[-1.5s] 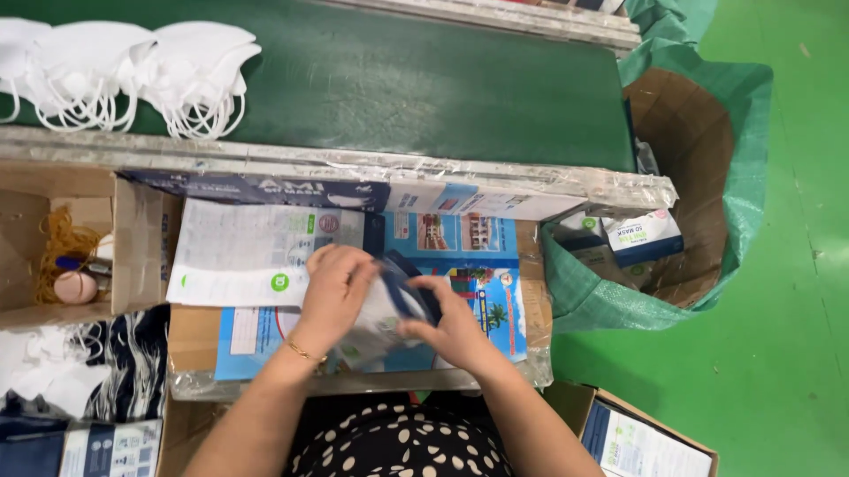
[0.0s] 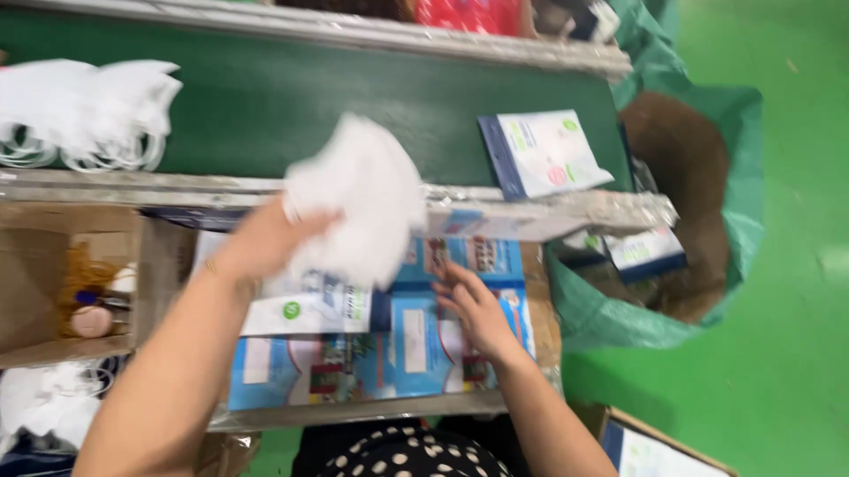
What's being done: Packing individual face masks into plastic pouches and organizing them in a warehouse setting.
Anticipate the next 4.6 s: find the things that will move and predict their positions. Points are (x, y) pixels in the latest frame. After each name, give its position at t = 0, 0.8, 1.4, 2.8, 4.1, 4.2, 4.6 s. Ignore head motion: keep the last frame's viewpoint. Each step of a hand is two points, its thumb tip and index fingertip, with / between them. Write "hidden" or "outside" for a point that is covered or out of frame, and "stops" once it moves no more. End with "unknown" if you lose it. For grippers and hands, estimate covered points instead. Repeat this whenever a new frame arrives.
bunch of white face masks: (356, 201) (422, 317) (469, 303) (442, 314) hidden hidden hidden
white and navy plastic pouch: (299, 299) (299, 299) (295, 285) (400, 309) (404, 357) (407, 361) (402, 366)
left hand: (332, 218)/(342, 198) (405, 322)/(423, 283) (383, 297)/(378, 278) (415, 309)/(407, 297) (406, 331)/(400, 325) stops
right hand: (457, 290)/(448, 270) (420, 354)/(431, 292) (495, 307)/(488, 292) (428, 333)/(425, 322) (421, 353)/(420, 340) (425, 355)/(422, 343) (418, 342)/(422, 338)

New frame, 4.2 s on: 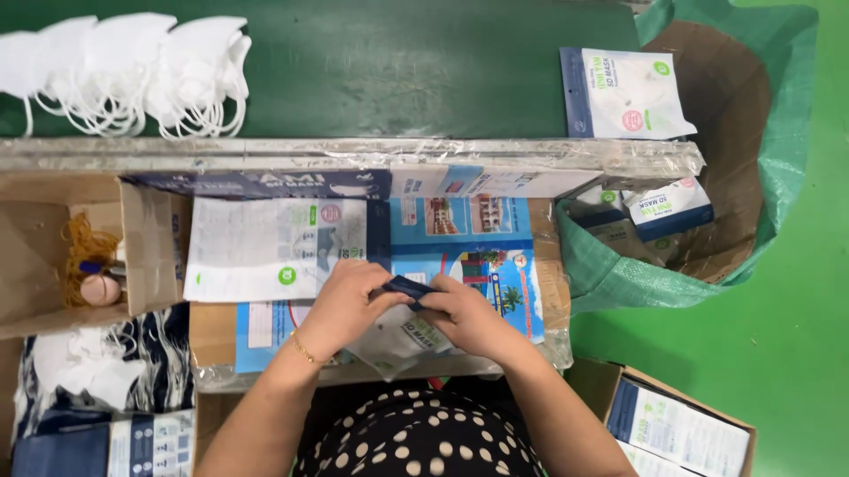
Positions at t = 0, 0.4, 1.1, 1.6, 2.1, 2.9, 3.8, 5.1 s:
bunch of white face masks: (199, 73) (199, 73) (204, 45) (407, 249) (420, 277) (437, 258) (440, 272) hidden
white and navy plastic pouch: (399, 327) (396, 332) (585, 30) stops
white and navy plastic pouch: (284, 248) (284, 248) (284, 248) (284, 248) (284, 248) (285, 249) (385, 286) (563, 136)
left hand: (403, 299)/(393, 293) (399, 299)/(392, 296) (228, 88)/(220, 78) (388, 271)/(386, 231) (412, 303)/(421, 245) (378, 247)/(375, 239) (411, 264)/(403, 241) (254, 129)/(214, 80)
right hand: (423, 320)/(420, 308) (417, 307)/(421, 302) (442, 260)/(443, 254) (430, 269)/(438, 223) (413, 309)/(427, 258) (463, 277)/(449, 252) (432, 300)/(427, 289) (500, 232)/(491, 226)

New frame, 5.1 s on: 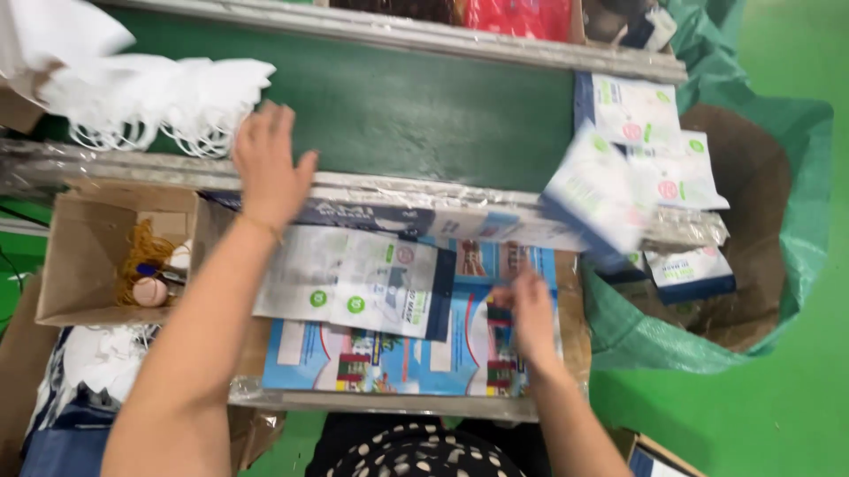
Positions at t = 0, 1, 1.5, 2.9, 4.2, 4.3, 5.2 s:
bunch of white face masks: (216, 99) (467, 281) (472, 321) (461, 350) hidden hidden hidden
bunch of white face masks: (122, 95) (122, 95) (122, 95) (122, 95) (122, 95) (122, 95) (203, 91)
white and navy plastic pouch: (594, 196) (680, 182) stops
white and navy plastic pouch: (385, 285) (385, 285) (385, 285) (384, 275) (430, 360) (427, 360) (635, 152)
left hand: (315, 159)/(290, 115) (426, 302)/(434, 274) (425, 324)/(444, 304) (427, 286)/(416, 287) (440, 317)/(439, 313) (440, 321)/(440, 315) (224, 128)/(179, 91)
right hand: (525, 278)/(516, 272) (475, 309)/(481, 287) (458, 333)/(480, 298) (471, 346)/(467, 332) (451, 348)/(453, 321) (450, 346)/(453, 310) (464, 313)/(469, 298)

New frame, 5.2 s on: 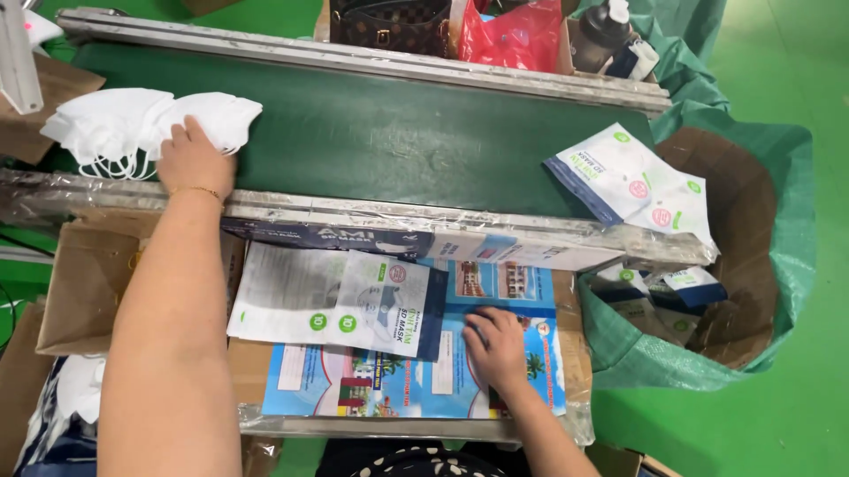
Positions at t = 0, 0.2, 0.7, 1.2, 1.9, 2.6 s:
bunch of white face masks: (210, 122) (231, 105) (464, 309) (474, 335) (529, 342) (472, 341)
white and navy plastic pouch: (385, 307) (385, 307) (385, 307) (385, 307) (390, 306) (431, 305)
left hand: (229, 157)/(186, 122) (230, 145)/(226, 138) (438, 336)/(443, 306) (454, 353)/(469, 307) (429, 331)/(426, 303) (452, 340)/(445, 327)
right hand: (464, 335)/(469, 320) (469, 331)/(471, 320) (485, 326)/(491, 298) (458, 364)/(469, 326) (539, 336)/(536, 318) (472, 337)/(478, 325)

